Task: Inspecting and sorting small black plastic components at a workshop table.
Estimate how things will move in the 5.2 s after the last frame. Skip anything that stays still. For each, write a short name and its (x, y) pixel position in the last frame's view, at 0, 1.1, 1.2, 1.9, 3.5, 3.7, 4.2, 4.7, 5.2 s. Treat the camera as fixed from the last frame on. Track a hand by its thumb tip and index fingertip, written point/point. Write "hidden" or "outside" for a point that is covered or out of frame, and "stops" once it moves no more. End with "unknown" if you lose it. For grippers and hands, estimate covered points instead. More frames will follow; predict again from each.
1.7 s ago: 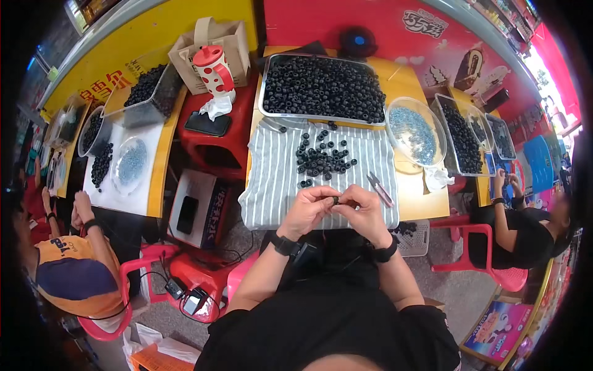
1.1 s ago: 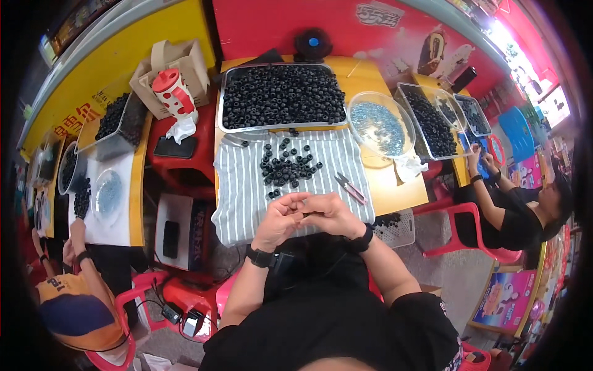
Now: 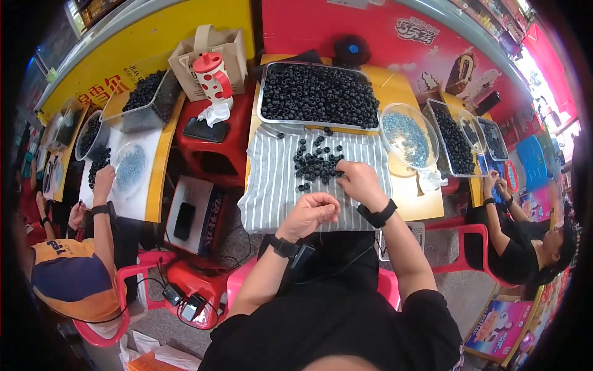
small black plastic component: (339, 173) (333, 195) (333, 197) (329, 197) (328, 196) (329, 198) (330, 199) (333, 201) (334, 204)
left hand: (331, 206)/(336, 205) (326, 197)/(333, 191) (326, 197)/(332, 191) (323, 196)/(329, 189) (324, 198)/(327, 191) (324, 199)/(327, 191) (326, 201)/(330, 193) (327, 202)/(330, 195) (329, 207)/(333, 198)
right hand: (343, 178)/(341, 170) (335, 202)/(333, 193) (335, 202)/(333, 193) (354, 194)/(352, 191) (338, 203)/(336, 195) (358, 195)/(357, 187) (348, 202)/(350, 197) (336, 206)/(338, 203) (335, 210)/(339, 205)

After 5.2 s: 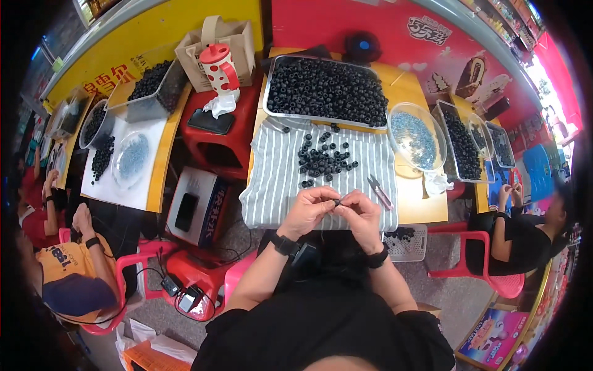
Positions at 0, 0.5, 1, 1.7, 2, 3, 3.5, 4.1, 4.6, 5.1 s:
small black plastic component: (337, 202) (339, 217) (348, 213) hidden hidden hidden hidden hidden hidden hidden
small black plastic component: hidden hidden hidden hidden (337, 169) (337, 202) (336, 202) (336, 198) (341, 198) hidden
tiny bluish metal spring: hidden hidden hidden hidden hidden hidden hidden (354, 189) (347, 197) (344, 203)
left hand: (332, 205)/(337, 196) (336, 215)/(345, 195) (336, 209)/(347, 192) (334, 210)/(343, 207) (335, 205)/(343, 201) (332, 202)/(338, 197) (331, 203)/(338, 199) (331, 198)/(338, 190) (342, 200)/(346, 198) (341, 203)/(344, 202)
right hand: (338, 208)/(342, 204) (341, 225)/(335, 213) (348, 225)/(348, 212) (379, 179)/(379, 171) (339, 175)/(339, 167) (410, 146)/(411, 141) (382, 168)/(381, 168) (358, 193)/(358, 189) (351, 200)/(353, 197) (350, 205)/(350, 201)

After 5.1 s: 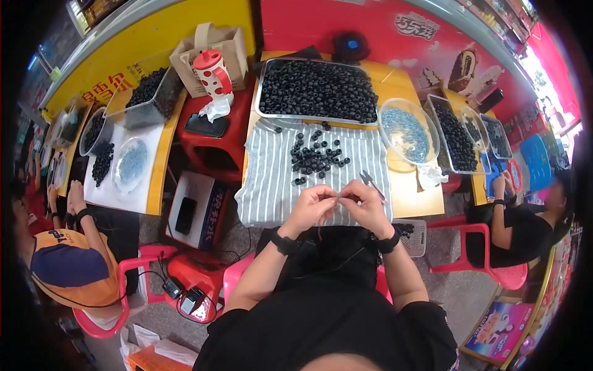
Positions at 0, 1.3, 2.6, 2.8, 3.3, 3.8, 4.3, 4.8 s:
left hand: (334, 199)/(337, 198) (334, 194)/(338, 197) (334, 192)/(342, 190) (335, 194)/(339, 191) (332, 196)/(334, 196) (329, 185)/(330, 183) (324, 200)/(331, 191) (326, 205)/(334, 198)

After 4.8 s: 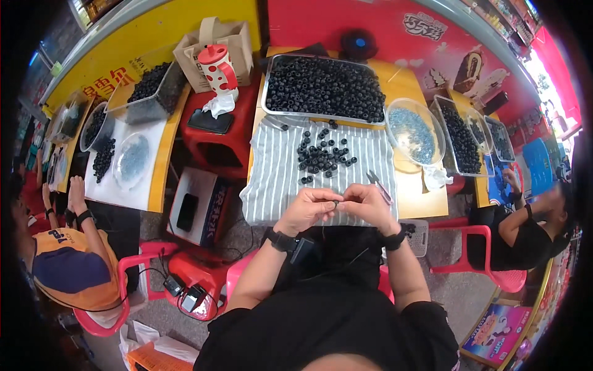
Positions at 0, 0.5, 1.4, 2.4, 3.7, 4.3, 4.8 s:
small black plastic component: (336, 203) (332, 194) (334, 192) (332, 194) (332, 202) (333, 202) (359, 196)
left hand: (333, 205)/(340, 198) (327, 195)/(334, 185) (327, 195)/(331, 187) (327, 196)/(330, 188) (328, 200)/(333, 179) stops
right hand: (343, 208)/(344, 205) (344, 161)/(338, 158) (341, 192)/(339, 189) (337, 200)/(338, 197) (336, 208)/(330, 198) (334, 206)/(330, 198) (357, 203)/(358, 193)

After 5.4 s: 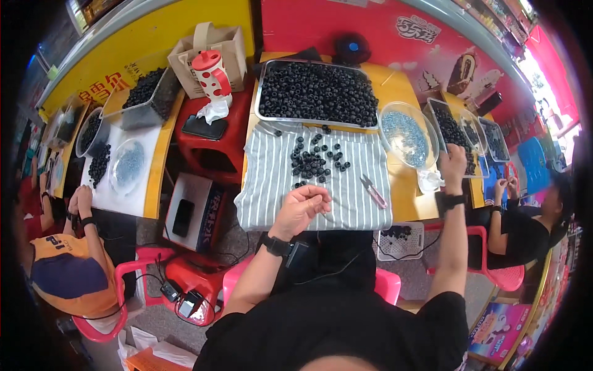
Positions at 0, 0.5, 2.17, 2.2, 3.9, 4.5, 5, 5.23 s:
small black plastic component: hidden (340, 166) (323, 198) stops
tiny dark plastic insert: hidden hidden hidden hidden hidden (340, 189) (335, 190) (326, 203)
right hand: (443, 151)/(447, 146) (344, 173)/(346, 168) (327, 203)/(328, 202) (327, 203)/(329, 202) (324, 170)/(325, 168) (355, 187)/(354, 182) (336, 193)/(340, 191) (330, 206)/(332, 204)

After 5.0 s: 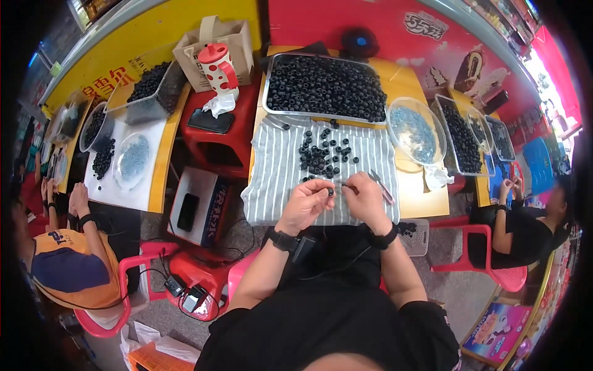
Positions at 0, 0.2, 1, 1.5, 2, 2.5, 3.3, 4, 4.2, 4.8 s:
small black plastic component: (331, 191) (333, 195) (334, 199) (332, 202) (356, 190) hidden hidden hidden hidden hidden
small black plastic component: hidden hidden hidden hidden hidden hidden (342, 199) (333, 192) stops
tiny dark plastic insert: (344, 185) (335, 197) hidden hidden hidden hidden hidden hidden hidden hidden
left hand: (324, 191)/(332, 186) (325, 192)/(332, 186) (328, 197)/(335, 178) (329, 198)/(336, 180) (325, 189)/(336, 175) (329, 192)/(338, 192) (338, 201)/(342, 194) (328, 192)/(334, 188) stops
right hand: (345, 188)/(349, 186) (339, 201)/(341, 198) (335, 208)/(331, 189) (333, 208)/(329, 194) (355, 198)/(356, 188) (420, 158)/(422, 150) (341, 203)/(344, 196) (334, 162)/(334, 159) (346, 185)/(346, 183) (402, 141)/(406, 141)

